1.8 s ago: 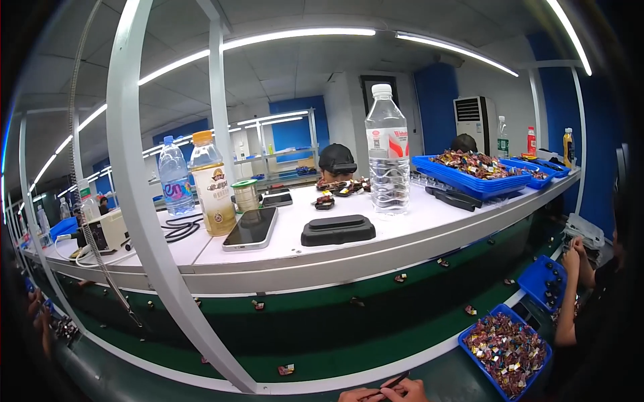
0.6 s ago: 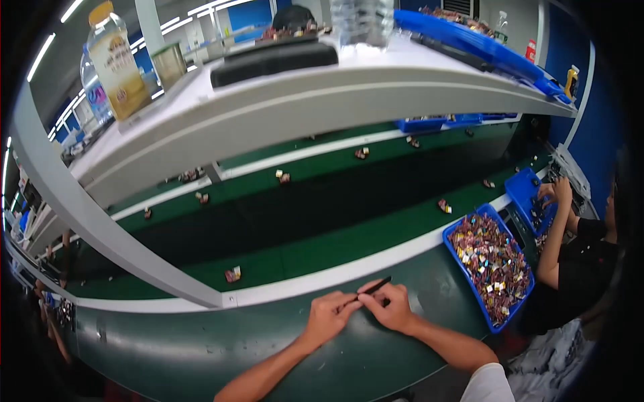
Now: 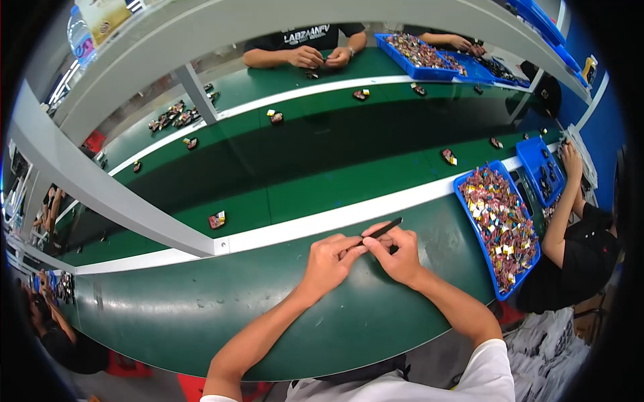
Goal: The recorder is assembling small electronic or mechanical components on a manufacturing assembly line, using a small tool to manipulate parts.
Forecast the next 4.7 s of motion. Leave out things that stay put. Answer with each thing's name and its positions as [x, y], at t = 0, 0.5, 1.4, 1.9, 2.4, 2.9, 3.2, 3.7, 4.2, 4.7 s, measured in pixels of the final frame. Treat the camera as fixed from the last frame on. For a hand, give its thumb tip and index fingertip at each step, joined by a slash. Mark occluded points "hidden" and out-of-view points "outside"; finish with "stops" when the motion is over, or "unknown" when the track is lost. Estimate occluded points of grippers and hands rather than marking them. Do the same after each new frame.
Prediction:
small black wired electronic component: [449, 157] [449, 157] [437, 160] [422, 160] [330, 229] [334, 231] [335, 232] [340, 236] [341, 234] [345, 232]
left hand: [363, 248]/[363, 239] [361, 244]/[358, 237] [427, 153]/[427, 149] [411, 157]/[407, 159] [323, 222]/[326, 221] [331, 228]/[332, 225] [332, 232]/[332, 227] [335, 237]/[335, 230] stops
right hand: [369, 238]/[370, 233] [363, 234]/[363, 229] [360, 234]/[357, 228] [360, 233]/[358, 227] [362, 232]/[360, 225] [359, 231]/[363, 226] [359, 235]/[365, 229] stops

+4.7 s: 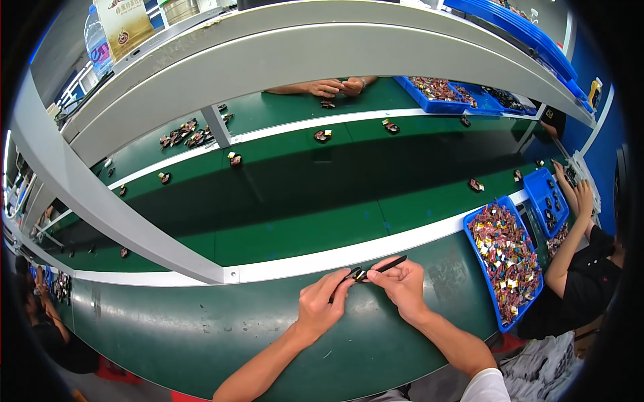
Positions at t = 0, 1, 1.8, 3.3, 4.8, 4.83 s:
black tweezers: [384, 267] [383, 279] [382, 276] [375, 289] [381, 257] [381, 257]
small black wired electronic component: [357, 274] [346, 271] [344, 274] [340, 274] [289, 227] [289, 227]
left hand: [347, 277]/[345, 268] [342, 274]/[345, 267] [339, 273]/[344, 269] [349, 277]/[349, 270] [346, 263]/[345, 258] [354, 268]/[353, 264]
right hand: [371, 274]/[373, 270] [369, 282]/[374, 278] [367, 280]/[371, 278] [363, 289]/[363, 289] [373, 261]/[377, 255] [373, 261]/[377, 255]

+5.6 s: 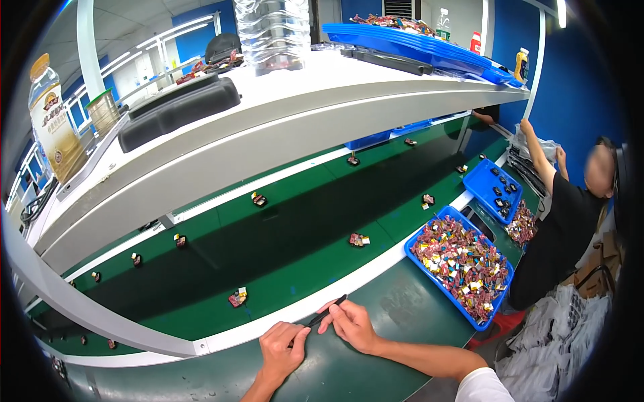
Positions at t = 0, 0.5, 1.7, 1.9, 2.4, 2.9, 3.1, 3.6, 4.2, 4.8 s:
black tweezers: [327, 312] [324, 314] [322, 321] [323, 319] [323, 327] [327, 330] [324, 328] [317, 331] [329, 311] [341, 305]
small black wired electronic component: [358, 240] [358, 240] [358, 240] [358, 240] [358, 240] [358, 240] [358, 240] [319, 264] [286, 285] [279, 327]
left hand: [306, 329]/[303, 332] [307, 328]/[303, 329] [308, 330]/[306, 315] [303, 327]/[302, 313] [298, 321]/[301, 313] [294, 318]/[296, 309] [281, 314]/[280, 305] [303, 259]/[301, 248] [267, 282]/[266, 281] [297, 320]/[296, 314]
right hand: [332, 307]/[322, 312] [329, 312]/[325, 310] [317, 327]/[319, 322] [315, 329]/[316, 322] [318, 332]/[316, 325] [317, 334]/[314, 329] [315, 334]/[314, 327] [311, 335]/[312, 330] [318, 317]/[348, 329] [329, 314]/[332, 307]

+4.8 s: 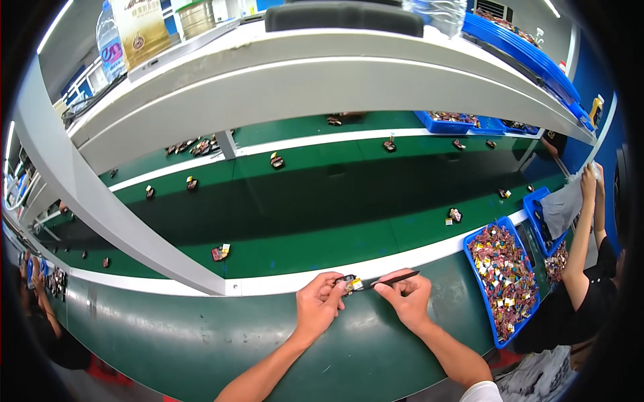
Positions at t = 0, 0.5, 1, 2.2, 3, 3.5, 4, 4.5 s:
black tweezers: [392, 280] [387, 286] [385, 285] [392, 284] [387, 290] stops
small black wired electronic component: [349, 284] [352, 285] [351, 287] [358, 287] stops
left hand: [342, 284]/[342, 277] [346, 285]/[347, 278] [348, 286]/[348, 279] [353, 294]/[353, 278] [349, 297]/[351, 279] [348, 296]/[351, 279] [347, 292]/[351, 281] [346, 289]/[349, 280]
right hand: [378, 286]/[382, 280] [372, 292]/[380, 285] [371, 291]/[378, 283] [376, 290]/[384, 284] [372, 293]/[378, 288] stops

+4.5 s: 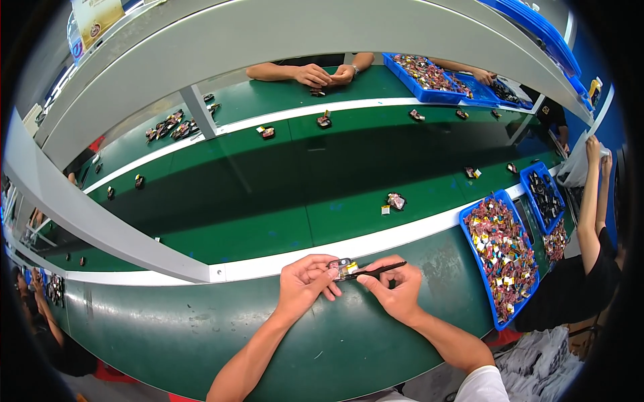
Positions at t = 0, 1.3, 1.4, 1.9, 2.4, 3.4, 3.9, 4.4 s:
black tweezers: [378, 269] [370, 290] [366, 290] [376, 262] stops
small black wired electronic component: [343, 268] [351, 272] [353, 272] [313, 211] [308, 221] stops
small black wired electronic component: [394, 202] [394, 202] [394, 202] [394, 202] [373, 210] [335, 211] [337, 213] [335, 219]
left hand: [334, 270]/[338, 260] [338, 272]/[340, 264] [336, 269]/[338, 262] [282, 191]/[276, 183] [358, 206]/[361, 197] [319, 201]/[316, 203] [332, 204]/[321, 213] [334, 211]/[326, 216]
right hand: [362, 276]/[369, 269] [359, 286]/[357, 286] [357, 285]/[356, 285] [364, 264]/[369, 258] stops

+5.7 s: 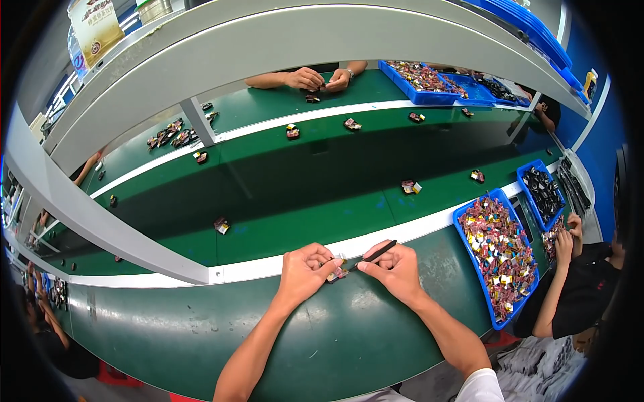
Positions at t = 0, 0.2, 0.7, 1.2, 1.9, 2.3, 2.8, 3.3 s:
black tweezers: [374, 254] [375, 254] [375, 254] [378, 251] [378, 252] [375, 255] [381, 251] [388, 252]
small black wired electronic component: [337, 270] [337, 270] [337, 269] [338, 266] [341, 266] [340, 269] [341, 263] [347, 258]
left hand: [338, 260]/[331, 262] [338, 260]/[331, 261] [338, 258]/[331, 260] [336, 254]/[329, 255] [340, 255]/[334, 256] [339, 257]/[335, 257] [336, 255]/[340, 251] [341, 257]/[345, 246]

